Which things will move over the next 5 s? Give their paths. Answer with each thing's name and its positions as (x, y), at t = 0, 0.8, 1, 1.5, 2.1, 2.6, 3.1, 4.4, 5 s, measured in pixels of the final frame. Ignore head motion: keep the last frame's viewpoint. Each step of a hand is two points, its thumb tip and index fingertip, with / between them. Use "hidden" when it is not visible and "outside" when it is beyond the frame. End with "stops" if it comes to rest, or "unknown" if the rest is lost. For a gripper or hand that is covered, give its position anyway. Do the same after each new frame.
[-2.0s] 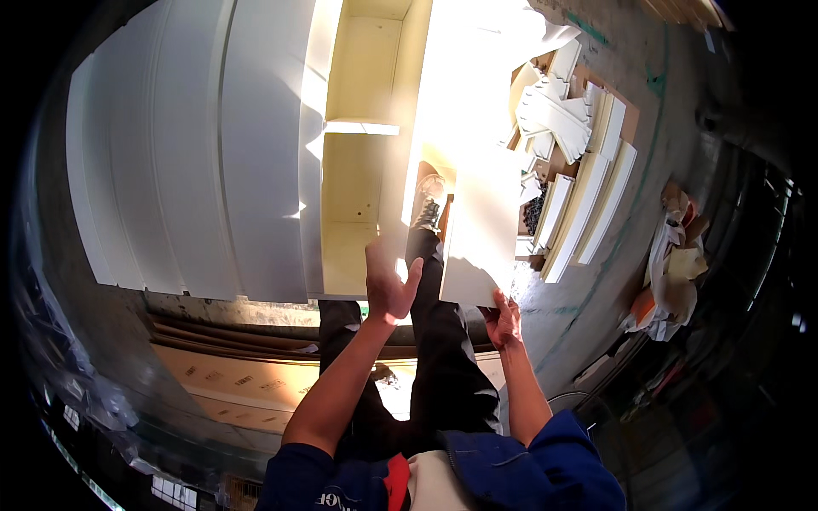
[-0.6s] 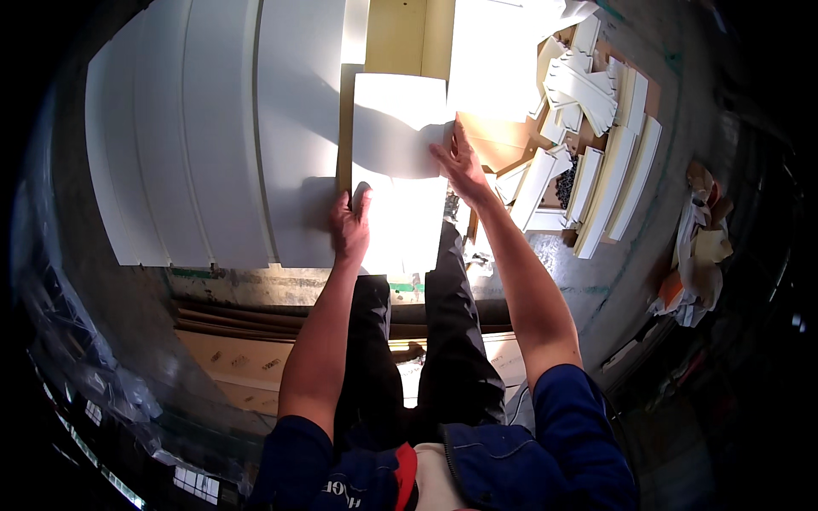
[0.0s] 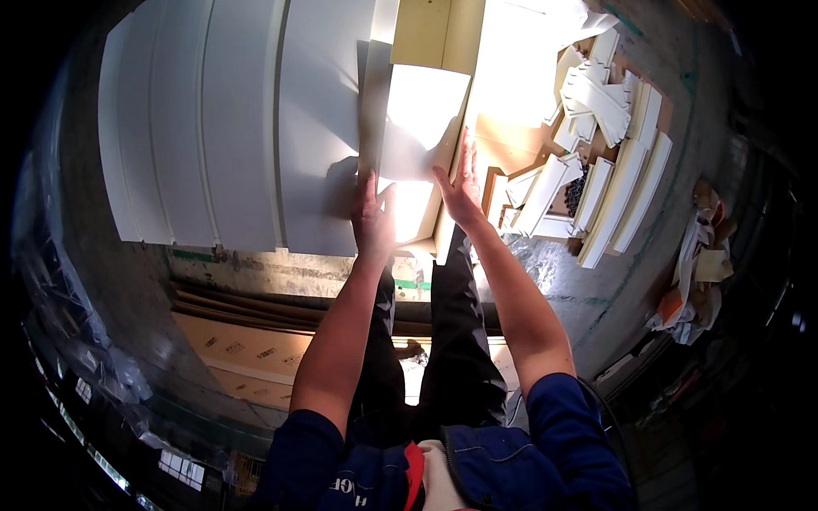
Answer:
short white rectangular panel: (419, 151) (405, 167) (408, 163) (409, 157) (410, 157) (410, 164) stops
left hand: (392, 187)/(378, 174) (369, 189)/(367, 182) (380, 189)/(365, 170) (392, 189)/(359, 167) (397, 195)/(367, 163) (370, 266)/(367, 229) (369, 255)/(377, 223) stops
right hand: (435, 169)/(469, 133) (427, 188)/(449, 164) (428, 180)/(453, 162) (426, 177)/(450, 167) (427, 174)/(453, 164) (429, 185)/(454, 174) (428, 199)/(451, 190) stops

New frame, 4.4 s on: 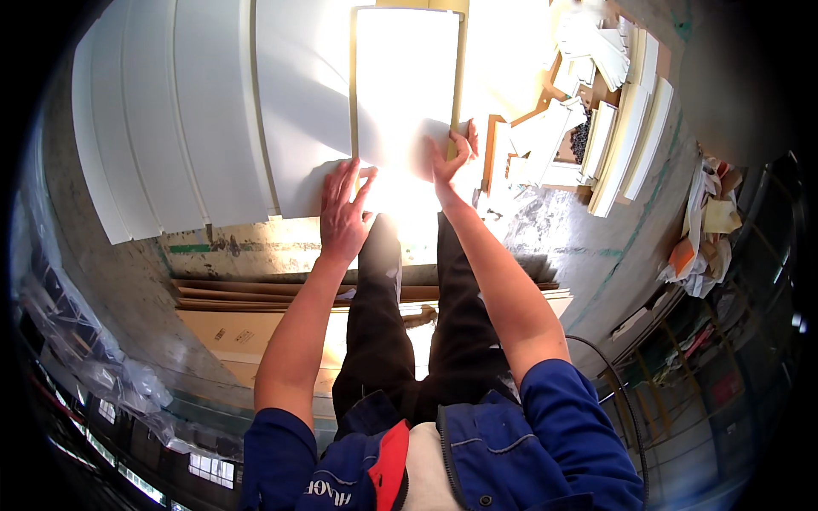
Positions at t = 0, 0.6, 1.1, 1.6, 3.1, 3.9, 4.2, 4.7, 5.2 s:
left hand: (369, 211)/(375, 172) (367, 207)/(375, 173) (378, 212)/(377, 172) (351, 120)/(296, 89) (333, 116)/(275, 86) (408, 203)/(378, 147) (390, 209)/(376, 155) (390, 206)/(377, 156) (384, 205)/(375, 159)
right hand: (428, 140)/(452, 133) (427, 140)/(452, 129) (428, 140)/(453, 128) (428, 147)/(458, 128) (420, 153)/(449, 125) (421, 153)/(446, 125) (421, 156)/(446, 126) (418, 190)/(439, 151) (423, 206)/(440, 171)

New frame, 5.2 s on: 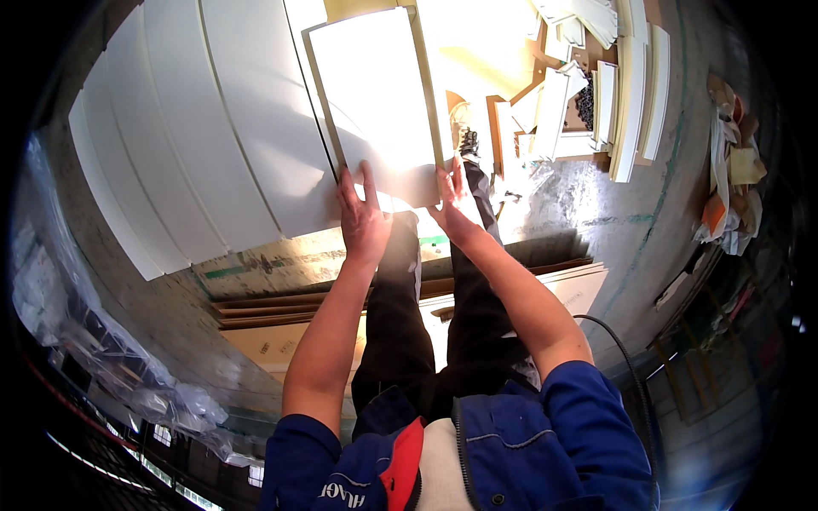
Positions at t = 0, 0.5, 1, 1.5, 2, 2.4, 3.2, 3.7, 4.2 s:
right hand: (428, 201)/(436, 164) (433, 202)/(442, 171) (415, 198)/(433, 164) (439, 183)/(450, 160) (428, 201)/(440, 171) stops

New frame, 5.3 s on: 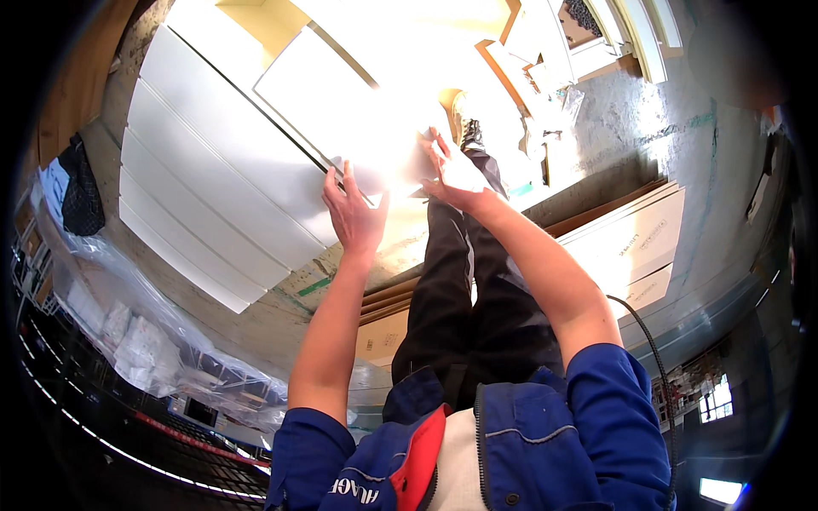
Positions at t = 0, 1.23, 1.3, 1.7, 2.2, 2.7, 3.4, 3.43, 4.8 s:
short white rectangular panel: (343, 121) (344, 118) (344, 118) (342, 120) (346, 121) (347, 123) (347, 121) (347, 121) (371, 104)
left hand: (388, 194)/(347, 161) (289, 97)/(264, 75) (290, 96)/(265, 74) (288, 96)/(261, 75) (289, 95)/(260, 77) (290, 95)/(260, 75) (289, 95)/(261, 74) (288, 95)/(261, 74) (364, 210)/(321, 218)
right hand: (426, 186)/(425, 143) (429, 153)/(427, 138) (430, 152)/(429, 138) (428, 160)/(430, 137) (432, 174)/(427, 143) (432, 181)/(426, 142) (432, 184)/(426, 145) (431, 182)/(426, 145) (439, 171)/(442, 143)

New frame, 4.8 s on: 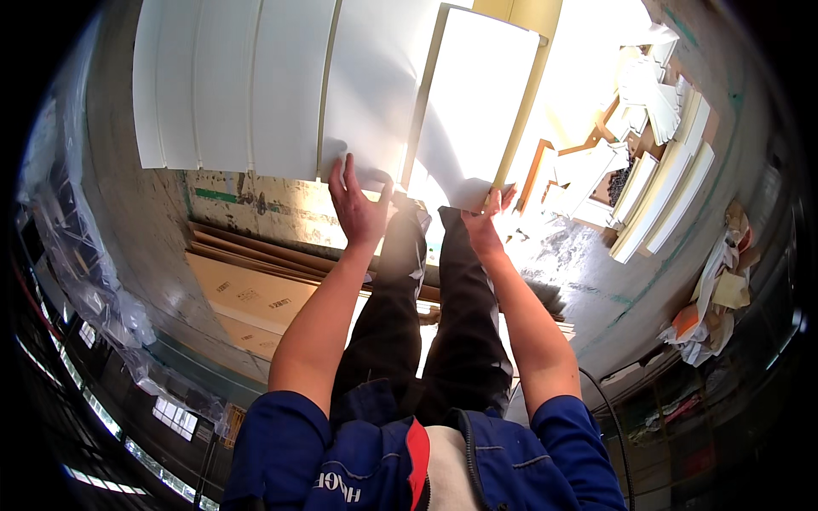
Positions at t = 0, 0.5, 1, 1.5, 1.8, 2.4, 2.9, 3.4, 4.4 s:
short white rectangular panel: (470, 112) (467, 113) (467, 111) (465, 110) (464, 110) (463, 110) (456, 110) (452, 108) (463, 106)
left hand: (390, 184)/(351, 155) (392, 150)/(335, 112) (399, 143)/(339, 98) (399, 145)/(344, 97) (401, 145)/(346, 98) (401, 144)/(345, 99) (396, 144)/(335, 102) (397, 143)/(338, 101) (460, 40)/(469, 7)
right hand: (464, 205)/(488, 190) (461, 208)/(487, 193) (457, 203)/(485, 184) (452, 202)/(475, 180) (453, 205)/(474, 185) (452, 201)/(477, 178) (456, 200)/(476, 184) (465, 198)/(486, 183) (464, 203)/(475, 189)

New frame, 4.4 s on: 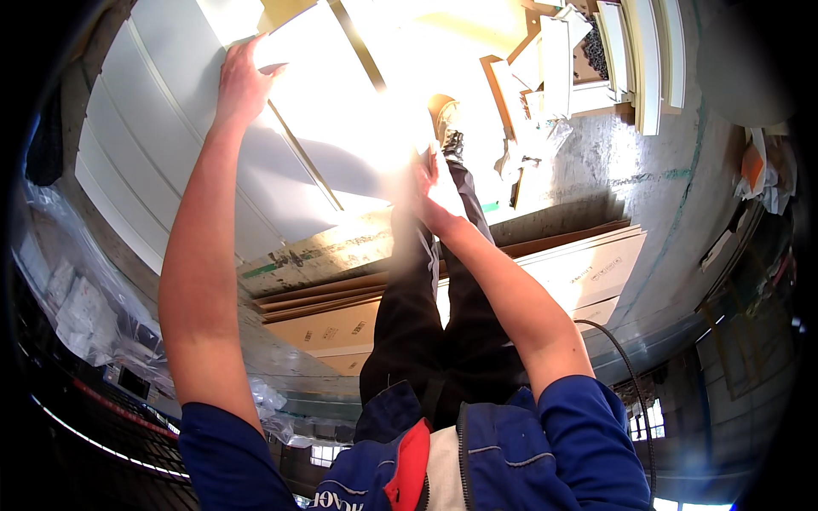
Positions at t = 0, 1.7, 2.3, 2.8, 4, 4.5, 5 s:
short white rectangular panel: (336, 109) (336, 114) (332, 133) stops
left hand: (282, 63)/(263, 33) (365, 301)/(355, 295) (342, 328)/(337, 321) (330, 336)/(327, 328) (260, 303)/(260, 293) (228, 306)/(228, 299) (250, 336)/(254, 335)
right hand: (417, 183)/(417, 164) (421, 191)/(428, 142) (425, 193)/(437, 194) (337, 228)/(355, 213) (310, 228)/(323, 224) (298, 228)/(310, 223) (252, 284)/(259, 278)

